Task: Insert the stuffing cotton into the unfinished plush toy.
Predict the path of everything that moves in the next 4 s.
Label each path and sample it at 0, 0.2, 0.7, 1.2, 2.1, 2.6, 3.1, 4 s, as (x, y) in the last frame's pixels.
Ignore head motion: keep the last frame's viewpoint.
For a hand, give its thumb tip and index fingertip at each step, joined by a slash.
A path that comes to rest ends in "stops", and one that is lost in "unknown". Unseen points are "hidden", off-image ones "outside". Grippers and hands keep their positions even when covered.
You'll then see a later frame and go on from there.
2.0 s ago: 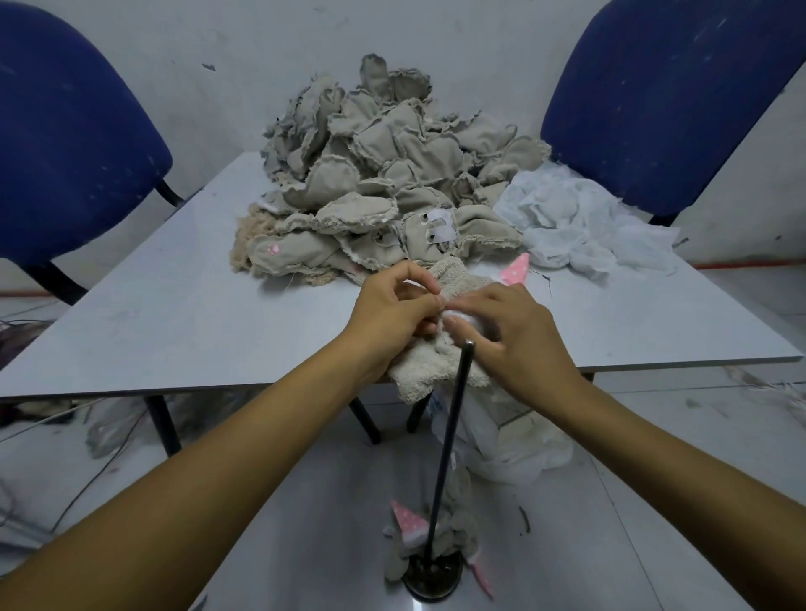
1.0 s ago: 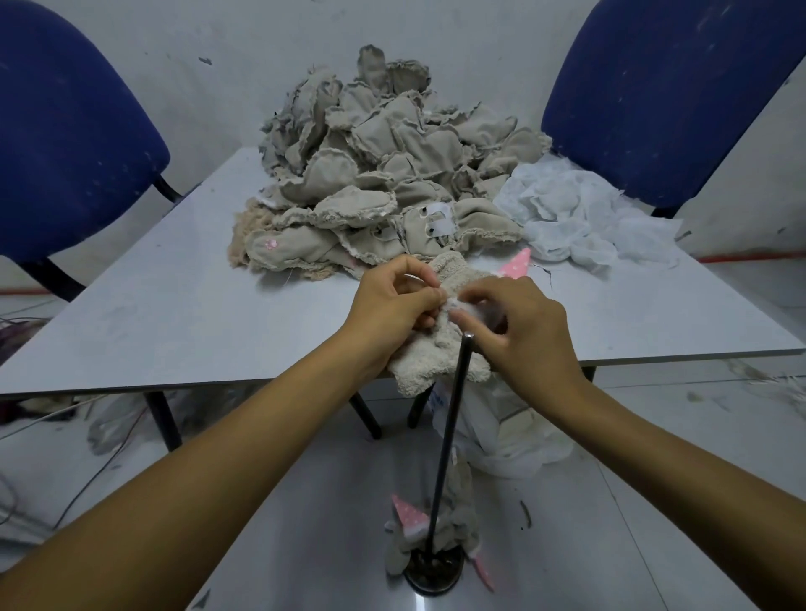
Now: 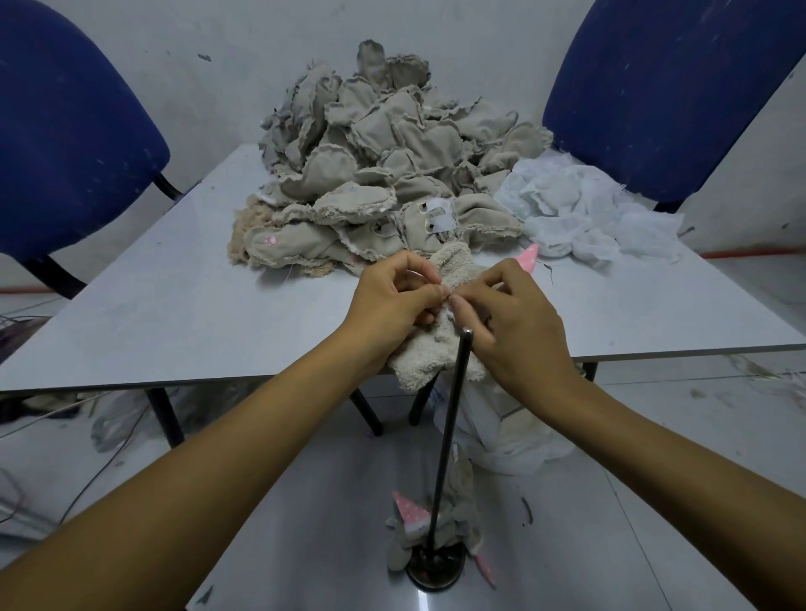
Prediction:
grey plush elephant with pink hat: (440, 320) (439, 319) (439, 320) (461, 324) (460, 319) (466, 317) (466, 295) (454, 281)
left hand: (442, 292)/(437, 285) (442, 291)/(437, 284) (438, 292)/(435, 282) (476, 276)/(458, 272) (444, 282)/(458, 261) (451, 272)/(461, 254) (449, 267)/(466, 233) (437, 257)/(453, 209)
right hand: (451, 302)/(454, 294) (456, 302)/(462, 289) (462, 311)/(466, 283) (497, 256)/(481, 253) (476, 278)/(463, 265) (479, 271)/(470, 260) (462, 275)/(488, 207) (448, 280)/(475, 206)

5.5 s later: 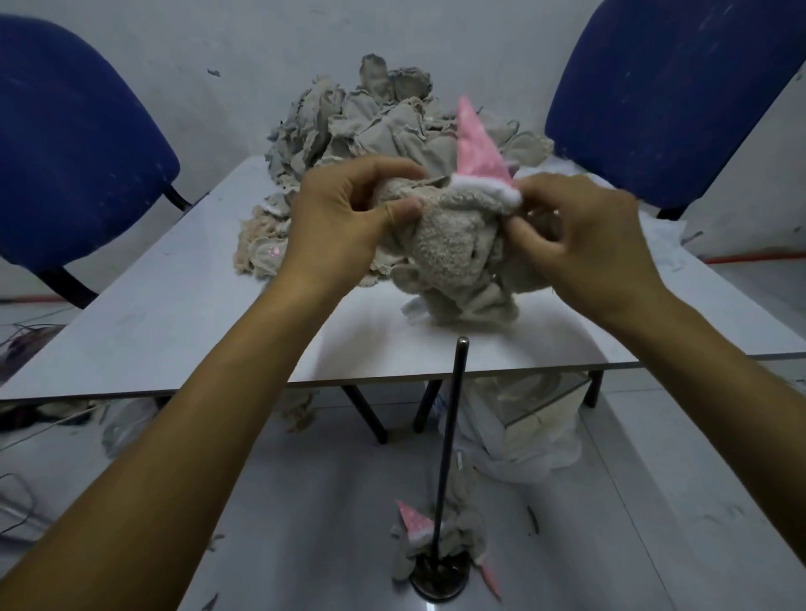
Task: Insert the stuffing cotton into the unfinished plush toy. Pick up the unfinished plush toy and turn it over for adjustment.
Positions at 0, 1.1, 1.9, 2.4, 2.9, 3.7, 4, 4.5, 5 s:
grey plush elephant with pink hat: (458, 239) (480, 273) (421, 519) stops
grey plush elephant with pink hat: hidden hidden (445, 228) (448, 249) (436, 271) (452, 327) (475, 325) (454, 313) (455, 321)
left hand: (418, 208)/(418, 177) (392, 168)/(404, 177) (429, 285)/(434, 235) (438, 280)/(430, 218) (430, 247)/(412, 217) (463, 279)/(437, 300) (485, 291)/(466, 313) (461, 264)/(462, 275) (447, 319)/(447, 324)
right hand: (509, 206)/(504, 179) (558, 151)/(528, 130) (448, 275)/(443, 233) (483, 249)/(476, 220) (500, 236)/(483, 206) (447, 310)/(440, 321) (455, 303)/(454, 303) (458, 305)/(445, 317) (459, 337)/(457, 328)

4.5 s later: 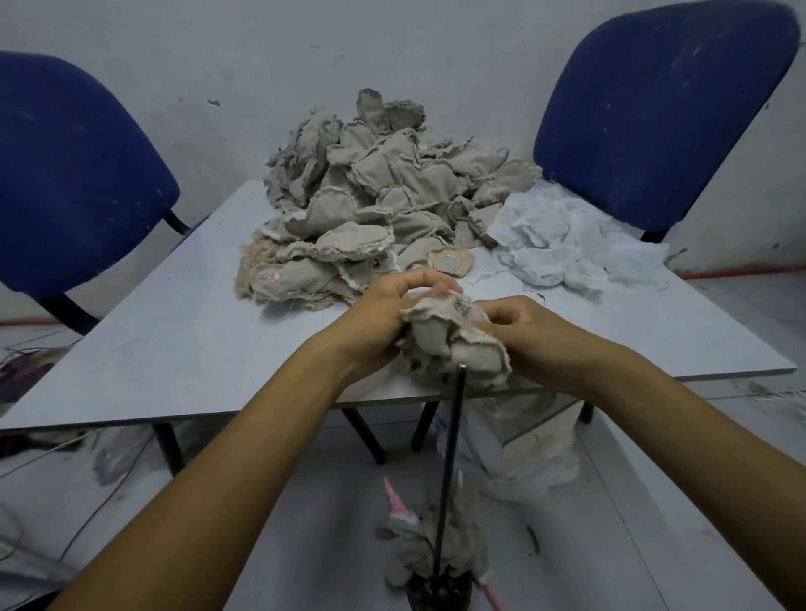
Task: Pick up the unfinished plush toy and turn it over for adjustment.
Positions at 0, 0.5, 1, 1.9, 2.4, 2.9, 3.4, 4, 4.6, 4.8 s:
grey plush elephant with pink hat: (453, 338) (454, 344) (461, 352) (462, 423) (479, 308) (440, 321) (430, 339) (425, 326) (434, 291) (453, 288)
left hand: (459, 290)/(460, 300) (446, 342)/(446, 347) (449, 344)/(432, 344) (446, 456)/(448, 440) (469, 292)/(476, 290) (438, 300)/(426, 296) (420, 318)/(427, 313) (422, 300)/(408, 280) (429, 278)/(422, 263) (449, 289)/(446, 268)
right hand: (456, 329)/(444, 340) (458, 360)/(456, 351) (470, 344)/(473, 330) (468, 448)/(483, 443) (485, 295)/(502, 309) (444, 309)/(450, 326) (436, 333)/(452, 336) (430, 307)/(436, 318) (435, 291)/(449, 300) (458, 274)/(475, 290)

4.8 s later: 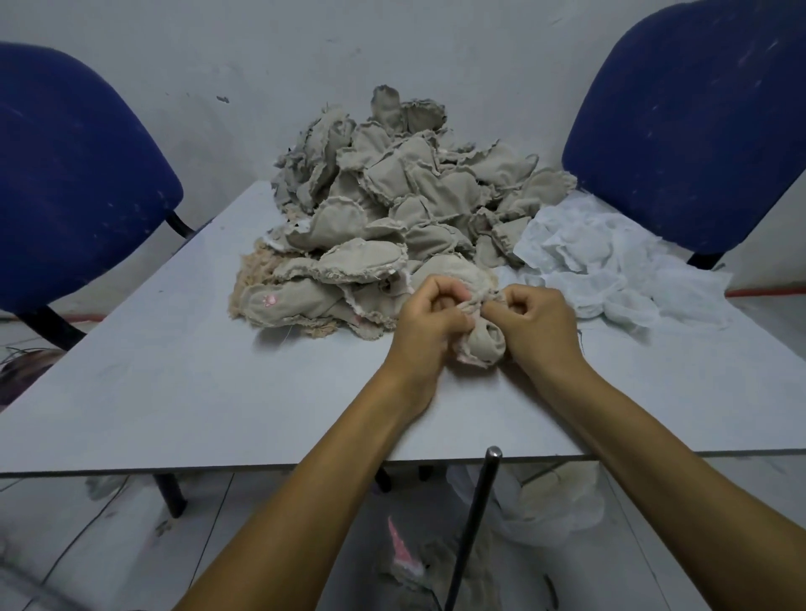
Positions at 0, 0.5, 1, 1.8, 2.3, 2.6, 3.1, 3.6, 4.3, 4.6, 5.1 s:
grey plush elephant with pink hat: (476, 322) (463, 339) (473, 347) (451, 336) (447, 344) (452, 339) (457, 339) (452, 355) (442, 353) (438, 356) (458, 341)
left hand: (472, 327)/(469, 302) (459, 324)/(431, 308) (484, 361)/(460, 325) (455, 341)/(429, 336) (439, 326)/(414, 327) (450, 331)/(429, 336) (457, 350)/(444, 321) (444, 332)/(430, 326) (428, 337)/(413, 329) (432, 334)/(411, 327) (458, 346)/(426, 340)
right hand: (481, 304)/(500, 323) (469, 317)/(471, 343) (472, 315)/(484, 337) (453, 342)/(471, 352) (431, 379)/(456, 356) (454, 342)/(477, 362) (464, 346)/(480, 355) (448, 339)/(464, 362) (451, 390)/(449, 374) (441, 379)/(449, 369) (463, 359)/(489, 374)

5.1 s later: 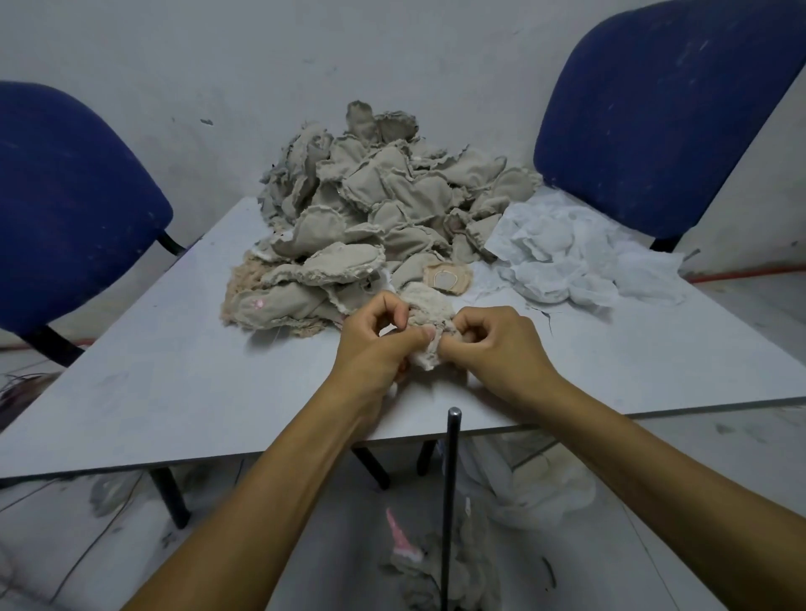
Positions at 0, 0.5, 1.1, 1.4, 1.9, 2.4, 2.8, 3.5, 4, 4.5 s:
grey plush elephant with pink hat: (431, 328) (430, 318) (430, 316) (448, 322) (426, 340) (417, 334) (416, 343) (453, 330) (422, 325) (430, 373)
left hand: (432, 332)/(401, 328) (418, 329)/(399, 326) (428, 323)/(413, 334) (436, 325)/(433, 333) (423, 361)/(432, 319) (406, 334)/(418, 332) (404, 351)/(420, 344) (409, 354)/(416, 346) (401, 329)/(407, 307) (421, 314)/(415, 303)
right hand: (438, 345)/(462, 356) (416, 344)/(452, 352) (427, 326)/(458, 348) (444, 323)/(462, 345) (443, 320)/(454, 345) (453, 308)/(455, 304) (433, 329)/(430, 328) (474, 287)/(446, 281) (474, 278)/(470, 286) (475, 306)/(487, 288)

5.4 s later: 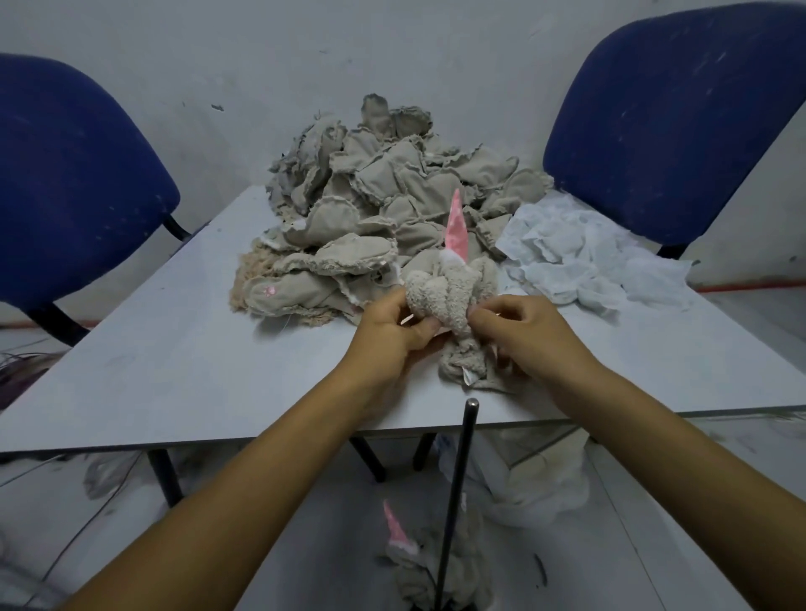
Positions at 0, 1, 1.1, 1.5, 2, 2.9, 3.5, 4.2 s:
grey plush elephant with pink hat: (456, 307) (455, 369) (453, 373) (453, 340) (471, 390) (463, 415) (479, 420) (482, 427)
left hand: (434, 326)/(449, 291) (449, 332)/(449, 307) (448, 344)/(448, 318) (444, 347)/(429, 351) (447, 430)/(425, 422) (417, 422)/(419, 404) (465, 423)/(456, 398) (476, 451)/(467, 421)
right hand: (465, 305)/(466, 317) (471, 316)/(481, 324) (465, 335)/(478, 337) (489, 337)/(490, 334) (461, 424)/(466, 422) (490, 423)/(504, 381) (516, 426)/(525, 426) (491, 436)/(500, 422)

